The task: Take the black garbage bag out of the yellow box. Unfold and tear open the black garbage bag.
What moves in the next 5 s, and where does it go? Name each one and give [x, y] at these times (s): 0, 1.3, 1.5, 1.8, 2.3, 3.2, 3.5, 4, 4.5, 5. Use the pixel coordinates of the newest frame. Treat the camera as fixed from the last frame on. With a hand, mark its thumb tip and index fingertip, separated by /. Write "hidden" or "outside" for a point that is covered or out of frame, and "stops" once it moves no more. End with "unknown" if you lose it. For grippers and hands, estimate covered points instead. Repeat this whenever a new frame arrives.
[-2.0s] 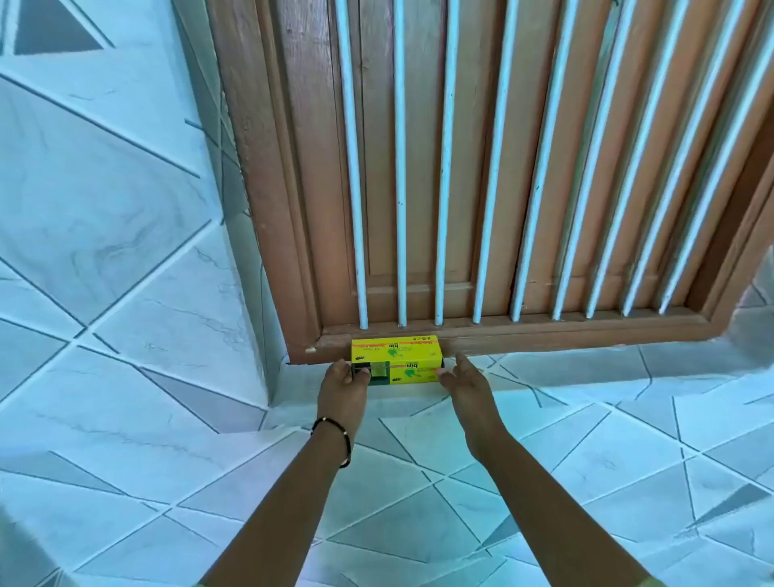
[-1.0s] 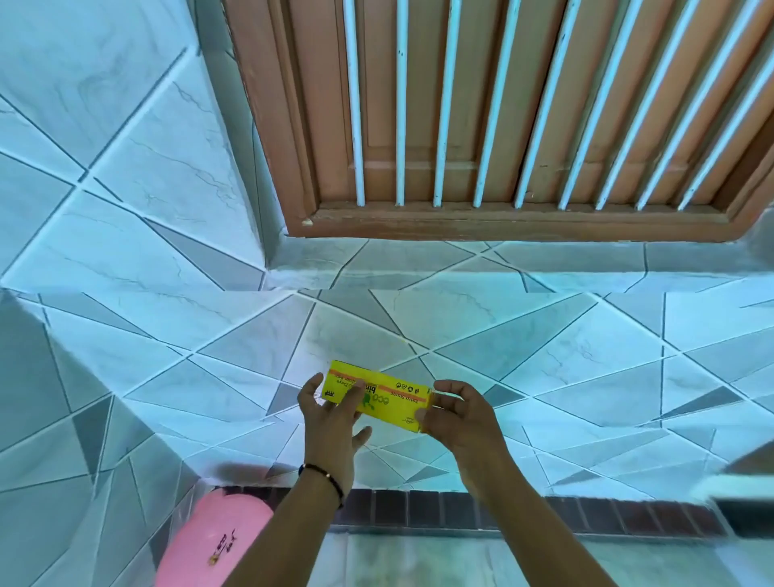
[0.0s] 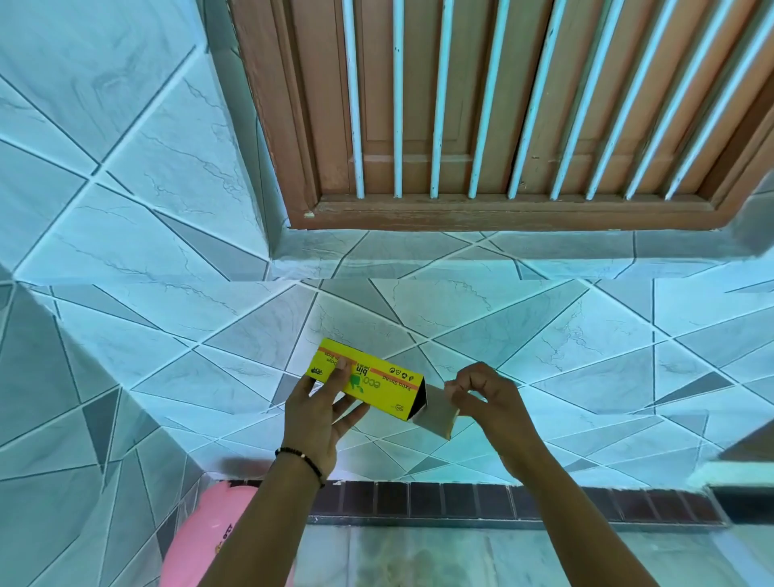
yellow cardboard box: [368, 379] [360, 353] [391, 345] [385, 335] [365, 213] [368, 227] stops
roll of black garbage bags: hidden hidden hidden [453, 372] [491, 314] [448, 358] [438, 391] [437, 416] [448, 422] [461, 435]
left hand: [346, 364]/[345, 355] [343, 340]/[334, 333] [391, 334]/[351, 296] [371, 316]/[345, 297] [351, 221]/[328, 214] [417, 289]/[398, 268] [443, 391]/[438, 393] [425, 392]/[421, 405] [398, 400]/[394, 423] [367, 412]/[366, 433]
right hand: [442, 390]/[454, 400] [413, 386]/[422, 351] [408, 400]/[408, 376] [443, 381]/[438, 362] [504, 328]/[497, 323] [463, 343]/[461, 340] [446, 369]/[438, 369] [429, 390]/[424, 397] [421, 403]/[408, 404] [445, 425]/[423, 413]

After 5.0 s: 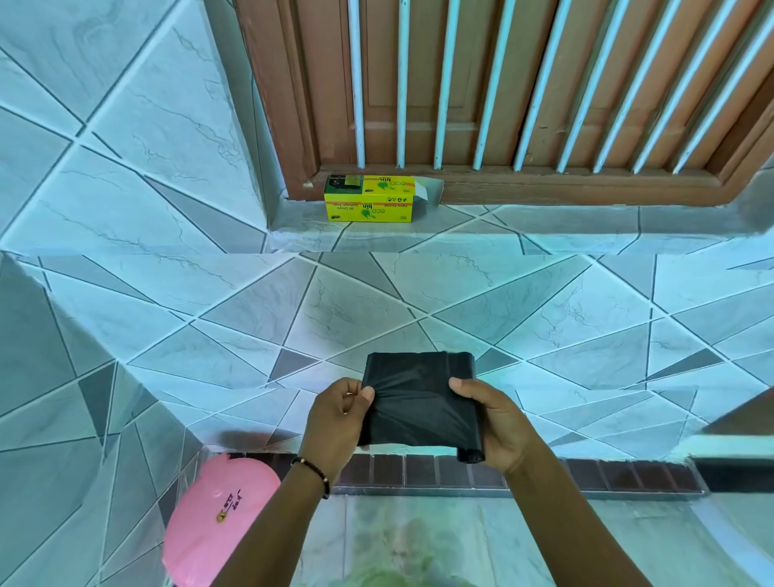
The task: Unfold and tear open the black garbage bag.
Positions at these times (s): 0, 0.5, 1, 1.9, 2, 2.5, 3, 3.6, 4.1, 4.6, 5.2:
roll of black garbage bags: [464, 407] [478, 397] [455, 396] [489, 389] [482, 389] [460, 390] [487, 392] [480, 397] [461, 406] [485, 417] [503, 401]
single black garbage bag: [409, 399] [403, 396] [398, 395] [381, 384] [378, 384] [409, 397] [388, 395] [376, 423] [443, 441] [430, 456] [380, 430]
left hand: [369, 384]/[368, 405] [341, 389]/[343, 406] [411, 394]/[415, 390] [323, 384]/[325, 380] [299, 372]/[324, 373] [388, 365]/[409, 358] [354, 373]/[351, 375] [317, 392]/[326, 407] [440, 380]/[435, 369] [409, 370]/[399, 384] [361, 361]/[353, 371]
right hand: [449, 396]/[426, 385] [462, 390]/[434, 374] [434, 387]/[422, 374] [463, 391]/[448, 375] [455, 388]/[436, 372] [432, 381]/[421, 374] [461, 387]/[446, 374] [464, 360]/[450, 359] [433, 376]/[419, 377] [451, 391]/[434, 384] [477, 384]/[451, 373]

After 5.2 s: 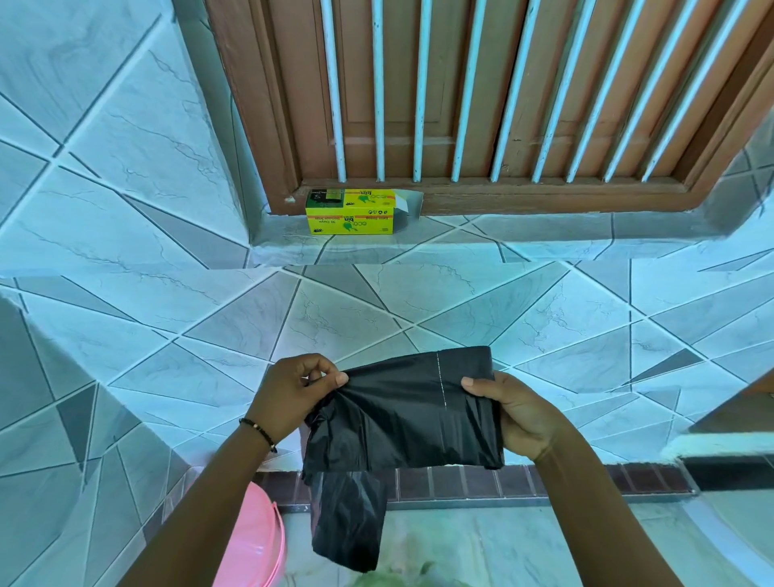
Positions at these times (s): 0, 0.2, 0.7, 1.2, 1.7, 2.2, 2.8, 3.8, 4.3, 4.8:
roll of black garbage bags: [486, 408] [473, 409] [455, 418] [450, 439] [445, 434] [460, 407] [450, 386] [472, 351] [438, 379] [429, 359]
single black garbage bag: [365, 442] [369, 462] [394, 455] [410, 468] [406, 470] [397, 458] [369, 461] [379, 486] [378, 478] [390, 485]
left hand: [345, 373]/[337, 384] [376, 387]/[375, 386] [404, 379]/[404, 393] [416, 372]/[407, 407] [409, 372]/[395, 403] [398, 363]/[386, 390] [398, 365]/[401, 357] [394, 385]/[397, 400] [387, 373]/[402, 385] [383, 399]/[413, 407]
right hand: [459, 391]/[435, 381] [440, 385]/[424, 380] [423, 369]/[411, 381] [413, 355]/[410, 391] [417, 350]/[424, 389] [426, 359]/[435, 379] [434, 410]/[422, 368] [446, 349]/[457, 338] [416, 415]/[414, 384] [411, 380]/[410, 372]

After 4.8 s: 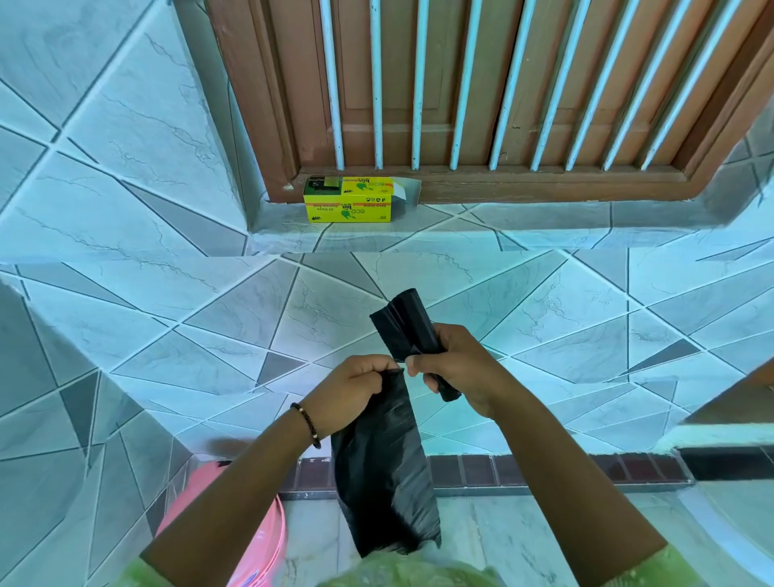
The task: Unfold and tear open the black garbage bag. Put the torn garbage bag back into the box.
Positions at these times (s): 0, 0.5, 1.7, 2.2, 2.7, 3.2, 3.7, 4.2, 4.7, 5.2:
yellow cardboard box: [348, 200] [348, 200] [348, 200] [348, 200] [348, 200] [348, 200] [348, 200] [353, 197] [380, 244] [404, 292]
roll of black garbage bags: [424, 344] [423, 353] [428, 333] [418, 339] [411, 340] [398, 322] [427, 265] [432, 259] [466, 228] [461, 269]
single black garbage bag: [385, 466] [376, 479] [365, 469] [358, 490] [346, 446] [358, 389] [306, 342] [308, 303] [345, 330] [366, 355]
left hand: [379, 383]/[408, 390] [386, 375]/[409, 395] [404, 358]/[402, 375] [429, 375]/[417, 349] [398, 354]/[397, 329] [378, 323]/[379, 304] [345, 232]/[337, 191] [341, 209]/[339, 170] [373, 268]/[359, 241] [382, 321]/[374, 281]
right hand: [407, 365]/[406, 357] [407, 374]/[411, 370] [434, 313]/[418, 311] [419, 318]/[402, 328] [418, 329]/[424, 327] [422, 299]/[418, 283] [439, 272]/[441, 266] [453, 261]/[450, 257] [496, 232]/[496, 223] [466, 264]/[495, 259]

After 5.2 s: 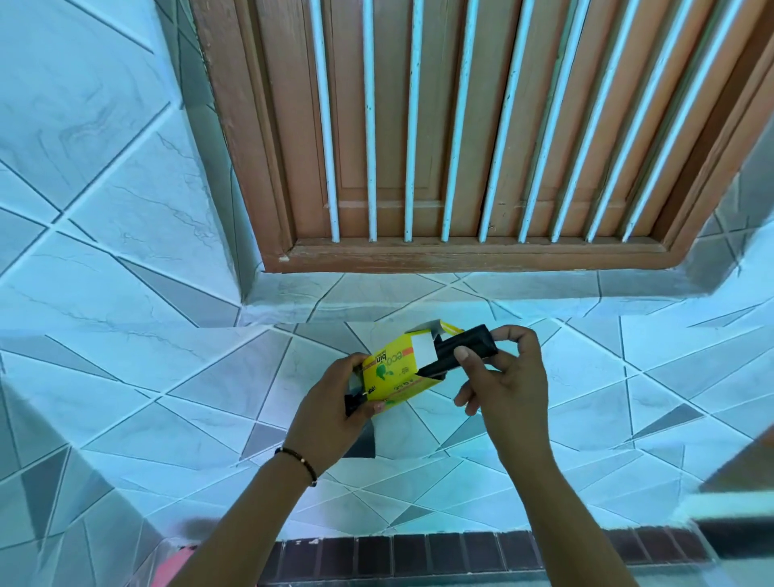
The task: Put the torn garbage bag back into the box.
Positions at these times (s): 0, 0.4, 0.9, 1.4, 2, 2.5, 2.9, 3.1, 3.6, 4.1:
yellow cardboard box: [399, 367] [408, 386] [397, 395] [402, 398] [400, 407] [392, 399] [384, 397] [382, 392] [376, 400] [376, 392]
roll of black garbage bags: [457, 350] [440, 376] hidden hidden hidden hidden hidden hidden hidden hidden
single black garbage bag: [360, 438] [359, 484] [354, 530] [376, 543] [376, 557] [375, 555] [353, 547] [353, 542] [353, 551] [345, 536]
left hand: [377, 399]/[369, 357] [391, 422]/[382, 384] [390, 423]/[376, 386] [388, 428]/[377, 390] [389, 436]/[376, 396] [381, 428]/[365, 390] [375, 427]/[359, 384] [374, 418]/[358, 378] [365, 424]/[350, 385] [365, 413]/[352, 378]
right hand: [462, 345]/[491, 340] [451, 363]/[452, 365] [428, 389]/[428, 370] [449, 382]/[441, 358] [431, 396]/[440, 381] [438, 395]/[421, 386] [415, 385]/[429, 404] [416, 384]/[416, 397] [410, 386]/[413, 399] [419, 382]/[415, 374]

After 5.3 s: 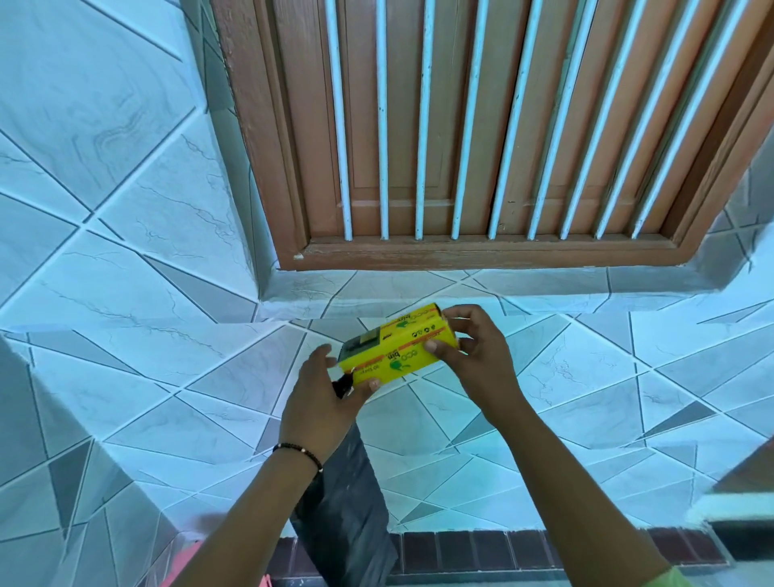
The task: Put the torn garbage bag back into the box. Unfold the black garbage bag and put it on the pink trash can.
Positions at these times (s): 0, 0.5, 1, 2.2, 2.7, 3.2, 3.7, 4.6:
yellow cardboard box: [397, 346] [370, 301] [354, 266] stops
single black garbage bag: [345, 506] [351, 446] [353, 398] [379, 524] outside outside outside outside
left hand: [377, 380]/[336, 344] [340, 326]/[336, 319] [327, 276]/[321, 270] [334, 465]/[337, 480] outside outside outside [301, 567]/[320, 547]
right hand: [425, 343]/[439, 319] [408, 310]/[416, 293] [391, 280]/[393, 269] [401, 449]/[398, 462] [455, 556]/[456, 544] outside [431, 548]/[431, 555] outside/[351, 575]

